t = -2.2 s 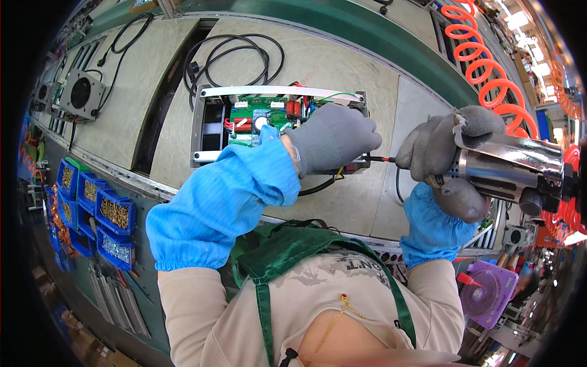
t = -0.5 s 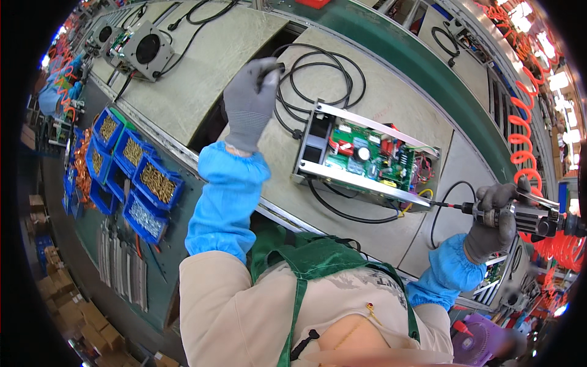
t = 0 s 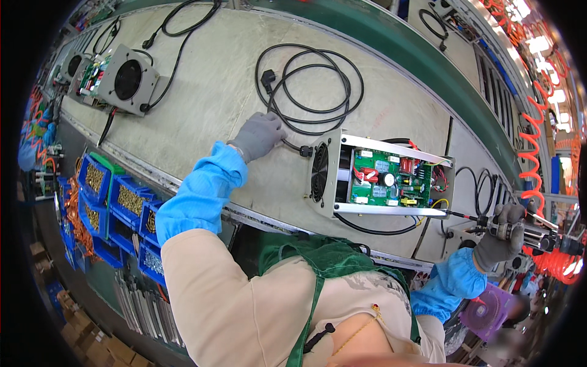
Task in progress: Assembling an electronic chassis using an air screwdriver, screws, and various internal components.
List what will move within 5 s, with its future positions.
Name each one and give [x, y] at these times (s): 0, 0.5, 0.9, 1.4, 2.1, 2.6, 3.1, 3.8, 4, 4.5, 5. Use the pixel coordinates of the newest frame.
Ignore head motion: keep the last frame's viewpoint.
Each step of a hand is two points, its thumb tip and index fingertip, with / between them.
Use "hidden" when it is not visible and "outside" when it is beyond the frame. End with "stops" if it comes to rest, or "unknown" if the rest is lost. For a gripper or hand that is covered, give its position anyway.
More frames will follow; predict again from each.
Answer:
silver air screwdriver: [523, 234] [523, 239] [522, 238] [522, 245] outside [321, 237] [315, 208] [319, 211] [315, 213] [305, 212] [287, 168]
open electronic chassis with power cord: [381, 179] [382, 185] [384, 181] [388, 182] [395, 184] [435, 199] [435, 210] stops
open electronic chassis with power cord: [112, 80] [112, 80] [112, 80] [112, 80] [112, 80] [112, 80] [112, 80] [87, 91] [99, 90] [138, 97] [185, 108]
gray pallet board: [349, 138] [356, 151] [355, 148] [357, 148] [353, 138] [384, 145] [379, 160] stops
gray pallet board: [165, 83] [165, 83] [165, 83] [165, 83] [165, 83] [165, 83] [165, 83] [139, 83] [156, 85] [206, 95] [228, 106]
left hand: [279, 143]/[284, 137] [278, 144]/[286, 137] [290, 154]/[293, 149] [316, 155]/[320, 147] [342, 164]/[340, 140] [388, 164]/[393, 165] [133, 105]/[132, 104] [114, 95]/[109, 96] [130, 97]/[125, 97] [192, 126]/[187, 118] [237, 180]/[244, 150]
right hand: [518, 227]/[530, 201] [515, 237]/[529, 209] [510, 235]/[526, 203] [514, 241]/[530, 210] outside [304, 241]/[323, 222] [308, 213]/[315, 206] [318, 207]/[323, 203] [316, 207]/[321, 204] [305, 206]/[311, 202] [295, 153]/[299, 153]

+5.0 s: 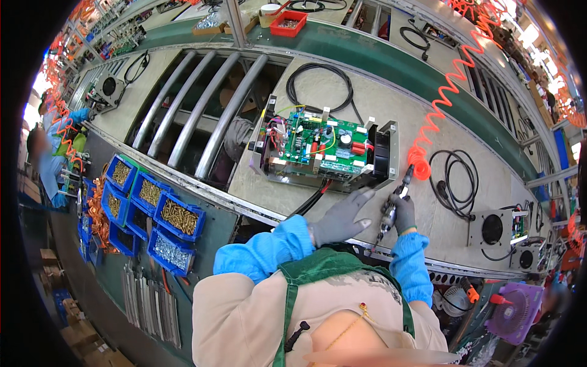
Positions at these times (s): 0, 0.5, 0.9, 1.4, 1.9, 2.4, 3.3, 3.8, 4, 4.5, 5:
open electronic chassis with power cord: [326, 147] [331, 147] [331, 147] [331, 147] [331, 147] [337, 146] [328, 143] [317, 143] [311, 142] [317, 145] [322, 146]
sleeved red wire with white connector: [309, 202] [310, 208] [327, 213] [328, 206] [343, 195] [346, 205] [319, 165] [321, 160] [327, 175] [331, 176] [339, 175]
left hand: [365, 223]/[369, 194] [296, 230]/[292, 208] [321, 238]/[329, 212] [321, 213]/[323, 194] [309, 171]/[310, 155] [305, 152]/[304, 145] [302, 148]/[299, 138] [304, 151]/[302, 141] [303, 151]/[303, 137] [301, 185]/[314, 174] [316, 171]/[328, 173]
right hand: [392, 198]/[394, 197] [397, 195]/[399, 194] [333, 222]/[329, 205] [331, 211]/[323, 191] [348, 199]/[345, 195] [348, 206]/[344, 202] [322, 151]/[323, 148] [327, 153]/[325, 145] [333, 151]/[332, 142] [332, 154]/[328, 146] [335, 149]/[333, 141]

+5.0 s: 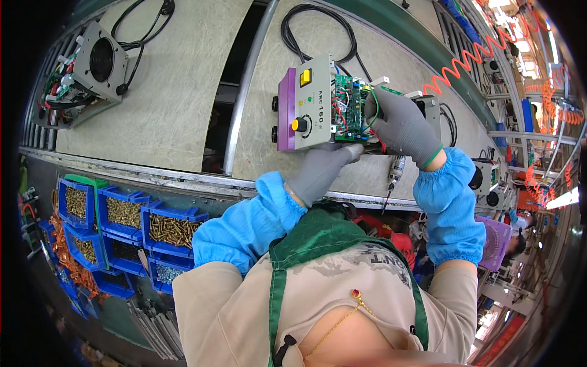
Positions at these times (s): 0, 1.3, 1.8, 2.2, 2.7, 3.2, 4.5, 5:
silver air screwdriver: [398, 166] [398, 166] [398, 166] [398, 166] [398, 166] [403, 164] [387, 188] [400, 203]
left hand: [358, 145]/[360, 141] [372, 137]/[361, 137] [370, 135]/[361, 130] [367, 135]/[357, 126] [360, 139]/[342, 121] [337, 165]/[330, 155] [171, 221]/[166, 218] [171, 224]/[165, 221]
right hand: [377, 120]/[375, 110] [377, 124]/[370, 113] [378, 118]/[376, 109] [372, 122]/[376, 119] [370, 125]/[374, 122] [395, 182]/[389, 173] [390, 198]/[373, 187] [403, 211]/[386, 197]

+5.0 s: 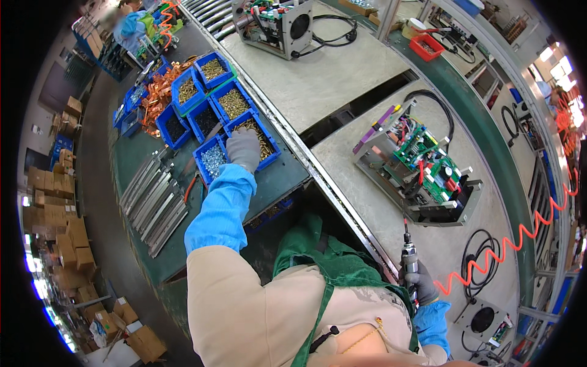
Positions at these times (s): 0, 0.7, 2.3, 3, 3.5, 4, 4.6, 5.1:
silver air screwdriver: [410, 268] [403, 270] [348, 252] [328, 228] [375, 260] [434, 306] [432, 315] [418, 301]
long metal rail: hidden hidden hidden [155, 181] [262, 125] [407, 204] [429, 170] [423, 171]
brass screw: hidden hidden [328, 182] [290, 143] [380, 163] [491, 243] [504, 255] [489, 237]
left hand: [252, 139]/[250, 135] [410, 241]/[418, 241] [323, 167]/[331, 168] [195, 153]/[194, 152] [262, 126]/[275, 126] [401, 205]/[417, 198] [423, 170]/[432, 165] [419, 173]/[429, 168]
right hand: [407, 278]/[402, 263] [406, 288]/[387, 261] [339, 274]/[354, 226] [316, 251]/[333, 202] [367, 278]/[389, 235] [428, 326]/[452, 288] [426, 334]/[447, 301] [411, 319]/[435, 289]

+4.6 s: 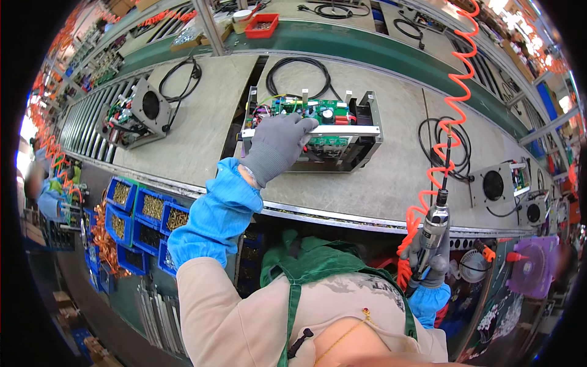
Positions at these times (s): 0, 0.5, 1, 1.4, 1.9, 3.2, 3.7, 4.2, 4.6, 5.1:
silver air screwdriver: [431, 235] [403, 236] [366, 234] [366, 230] [369, 230] [367, 231] [360, 227] [356, 228] stops
brass screw: [449, 130] [418, 130] [351, 144] [355, 144] [358, 144] stops
left hand: [306, 136]/[311, 124] [308, 139]/[313, 127] [305, 138]/[313, 124] [305, 139]/[312, 125] [304, 153]/[317, 129] [298, 138]/[308, 123] [353, 127]/[364, 120] [355, 130]/[365, 124] [350, 140]/[367, 126] [351, 140]/[368, 128]
right hand: [435, 258]/[434, 212] [404, 261]/[413, 213] [363, 259]/[375, 212] [359, 253]/[377, 209] [386, 242]/[369, 219] [374, 240]/[380, 206] [363, 243]/[374, 208] [359, 244]/[372, 208] [365, 248]/[373, 207] [352, 243]/[371, 205]

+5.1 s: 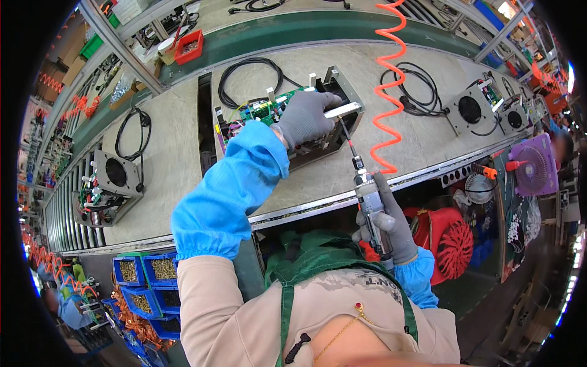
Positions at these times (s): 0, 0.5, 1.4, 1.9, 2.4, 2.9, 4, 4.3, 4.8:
silver air screwdriver: [370, 202] [373, 199] [371, 199] [372, 200] [379, 219] [381, 219] [370, 201] stops
left hand: [330, 120]/[341, 102] [329, 121]/[339, 104] [332, 115]/[334, 99] [331, 119]/[337, 102] [364, 206]/[387, 201] [368, 206]/[387, 196] [330, 117]/[329, 108] stops
right hand: [375, 217]/[375, 174] [379, 217]/[374, 173] [376, 219]/[375, 172] [376, 216]/[376, 172] [393, 204]/[369, 202] [405, 224]/[373, 211] [379, 217]/[366, 183] [378, 203]/[358, 209] [367, 216]/[360, 204]

